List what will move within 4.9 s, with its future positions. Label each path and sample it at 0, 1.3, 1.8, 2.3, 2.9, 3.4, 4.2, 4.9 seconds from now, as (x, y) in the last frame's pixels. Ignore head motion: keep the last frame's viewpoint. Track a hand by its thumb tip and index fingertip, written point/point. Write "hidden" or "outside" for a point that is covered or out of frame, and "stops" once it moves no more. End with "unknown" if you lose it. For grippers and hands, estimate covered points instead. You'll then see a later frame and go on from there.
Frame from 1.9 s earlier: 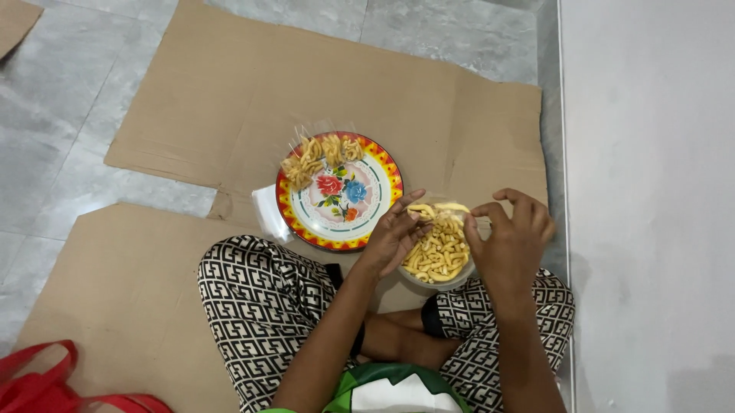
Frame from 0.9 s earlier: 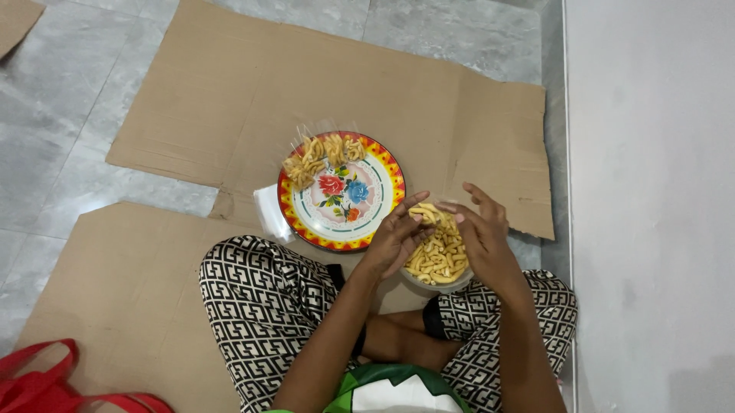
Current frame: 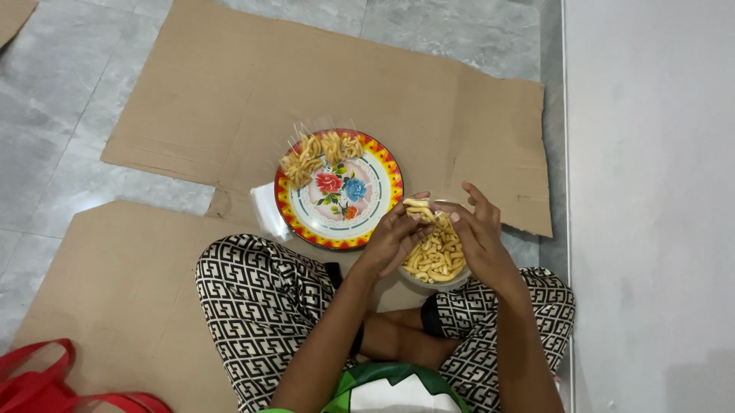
right hand: (455, 211)/(433, 199) (425, 249)/(425, 246) (420, 256)/(420, 249) (413, 250)/(416, 247) (470, 229)/(469, 228) (459, 208)/(461, 211) (459, 209)/(458, 208) (445, 210)/(445, 211)

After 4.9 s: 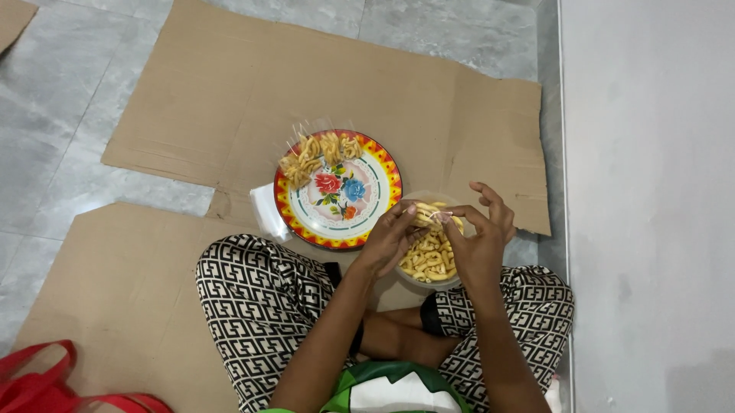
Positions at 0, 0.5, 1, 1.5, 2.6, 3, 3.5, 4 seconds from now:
right hand: (443, 212)/(443, 213) (458, 222)/(437, 208) (463, 222)/(440, 209) (466, 219)/(443, 209) (444, 224)/(432, 204) (441, 221)/(433, 201) (451, 213)/(446, 208) (447, 220)/(442, 217)

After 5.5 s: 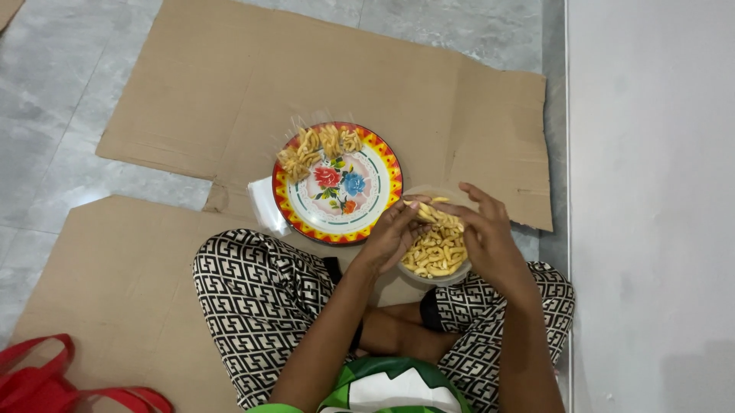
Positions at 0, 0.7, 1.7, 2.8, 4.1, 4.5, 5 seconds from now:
small clear plastic bag of snack sticks: (426, 211) (423, 206) (422, 204) (421, 207) (420, 206) (417, 205) (413, 196)
left hand: (415, 203)/(428, 199) (405, 199)/(418, 193) (403, 199)/(417, 192) (411, 204)/(419, 193) (412, 205)/(420, 197) (418, 210)/(421, 202) (403, 204)/(411, 183)
right hand: (471, 225)/(434, 203) (432, 240)/(429, 229) (411, 256)/(415, 246) (455, 215)/(460, 211) (456, 206)/(433, 197) (445, 200)/(423, 193) (461, 202)/(447, 193)

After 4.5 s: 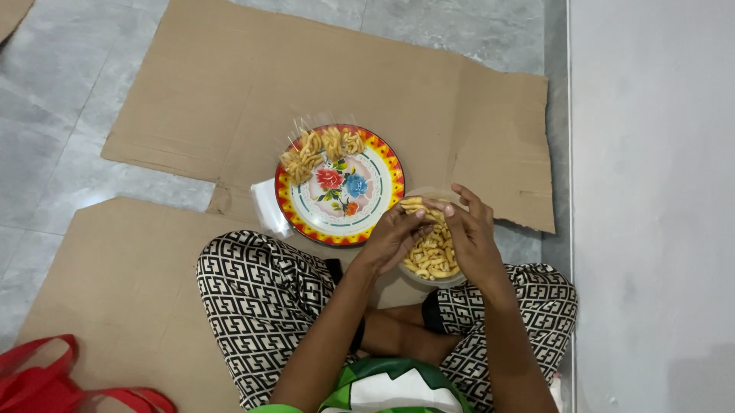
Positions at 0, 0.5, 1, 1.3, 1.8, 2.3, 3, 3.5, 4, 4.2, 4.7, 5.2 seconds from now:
left hand: (420, 211)/(423, 204) (405, 205)/(413, 184) (411, 206)/(417, 190) (410, 207)/(417, 188) (411, 206)/(418, 190) (414, 210)/(416, 208) (412, 212)/(418, 202) stops
right hand: (447, 201)/(425, 195) (463, 204)/(450, 194) (464, 206)/(440, 203) (468, 206)/(446, 205) (468, 210)/(441, 206) (470, 210)/(447, 199) (460, 209)/(439, 189) (453, 208)/(434, 192) (468, 211)/(446, 214) (463, 210)/(445, 211) (460, 210)/(445, 216) (459, 210)/(436, 203)

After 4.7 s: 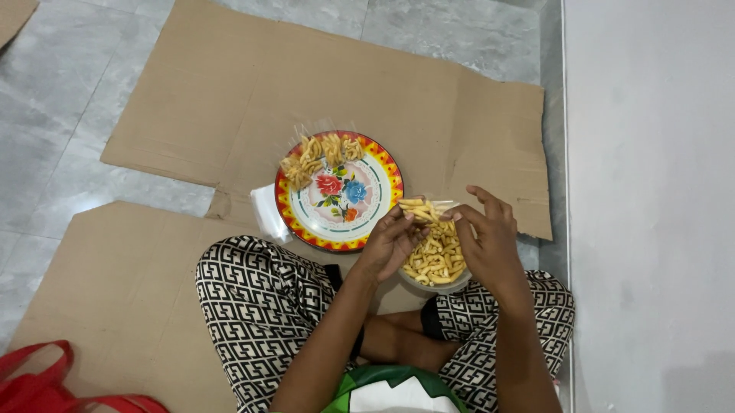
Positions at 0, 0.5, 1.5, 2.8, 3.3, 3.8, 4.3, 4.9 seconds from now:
small clear plastic bag of snack sticks: (421, 211) (420, 209) (419, 207) (418, 205) (429, 213) (431, 232) (347, 167) (333, 150)
left hand: (411, 216)/(418, 198) (411, 217)/(418, 199) (410, 215)/(418, 203) (410, 214)/(416, 200) (433, 229)/(434, 192) (420, 251)/(425, 223) (354, 173)/(352, 158) (330, 160)/(325, 147)
right hand: (459, 212)/(444, 218) (457, 212)/(435, 205) (458, 203)/(436, 201) (450, 209)/(443, 201) (461, 218)/(455, 214) (450, 238)/(449, 228) (439, 241)/(447, 218) (434, 240)/(443, 219)

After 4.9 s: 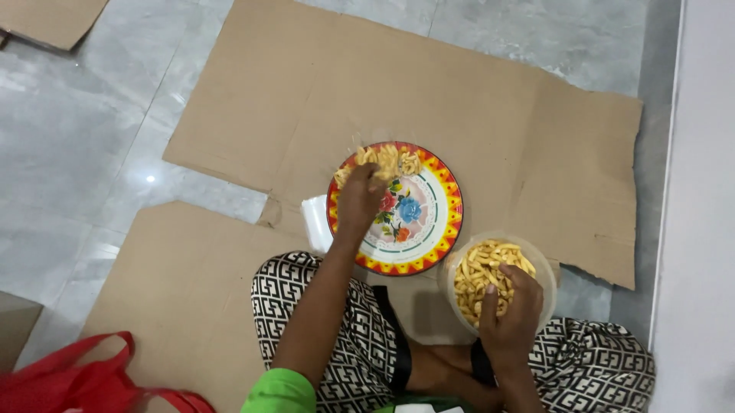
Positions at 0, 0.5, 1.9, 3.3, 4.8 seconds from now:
left hand: (379, 183)/(375, 168) (391, 180)/(385, 168) (367, 190)/(362, 172) (393, 221)/(396, 202) (335, 197)/(328, 183)
right hand: (490, 290)/(503, 269) (491, 290)/(505, 268) (494, 292)/(505, 273) (494, 299)/(503, 279) (494, 299)/(500, 294)

